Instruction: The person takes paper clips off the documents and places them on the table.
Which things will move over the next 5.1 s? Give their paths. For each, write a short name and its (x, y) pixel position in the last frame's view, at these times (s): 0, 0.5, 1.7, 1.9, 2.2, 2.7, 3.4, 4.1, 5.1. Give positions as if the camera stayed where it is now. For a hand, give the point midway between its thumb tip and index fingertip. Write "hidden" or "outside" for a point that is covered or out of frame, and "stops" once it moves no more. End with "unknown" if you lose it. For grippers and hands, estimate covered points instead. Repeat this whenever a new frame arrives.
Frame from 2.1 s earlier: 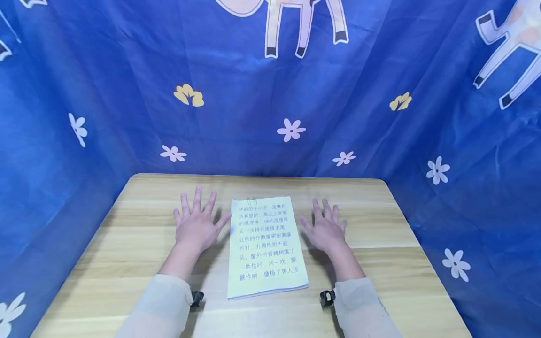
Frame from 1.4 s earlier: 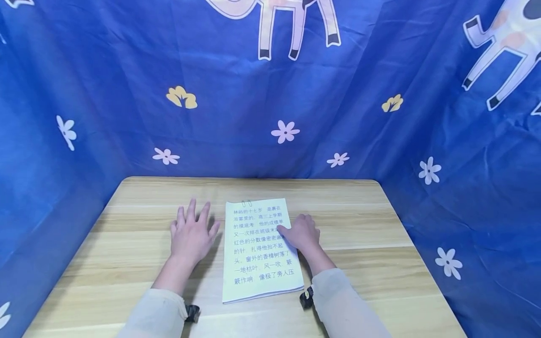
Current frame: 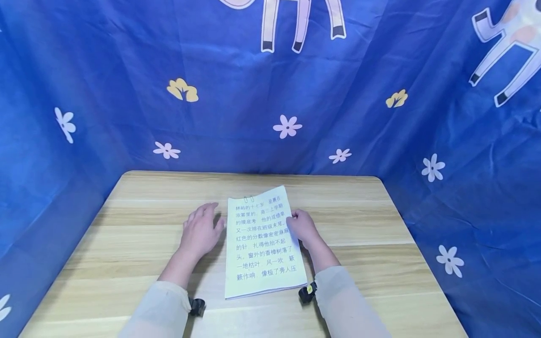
stack of printed documents: (263, 241) (266, 240) (270, 244) stops
green paper clip: (245, 200) (250, 196) (252, 198) (252, 198) (252, 198) (251, 198) (248, 198) (227, 201) (224, 202)
left hand: (204, 211) (215, 197) (238, 196) (239, 196) (239, 197) (238, 198) (234, 198) (213, 199) (206, 196)
right hand: (272, 219) (278, 221) (281, 224) stops

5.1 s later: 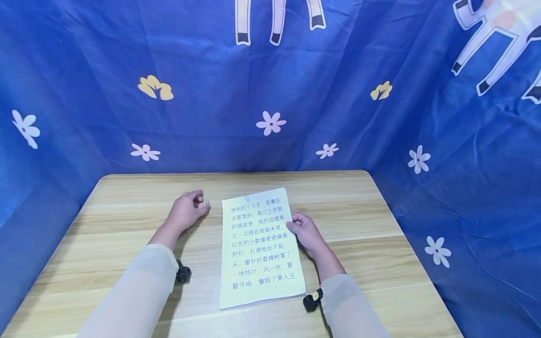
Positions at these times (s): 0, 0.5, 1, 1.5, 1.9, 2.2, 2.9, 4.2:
green paper clip: (247, 199) (247, 199) (247, 198) (247, 197) (248, 197) (247, 196) (232, 195) (215, 201)
left hand: (190, 199) (184, 187) (225, 189) (233, 196) (234, 196) (234, 195) (216, 189) (201, 201)

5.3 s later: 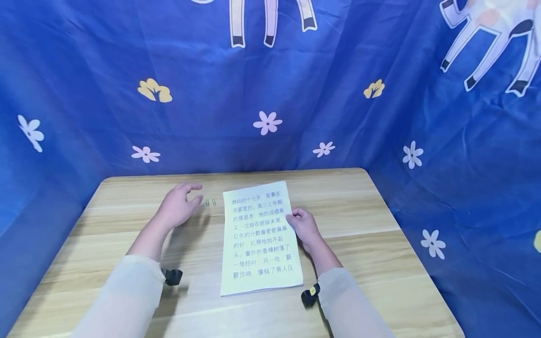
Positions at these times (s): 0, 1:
left hand: (187, 191) (173, 217)

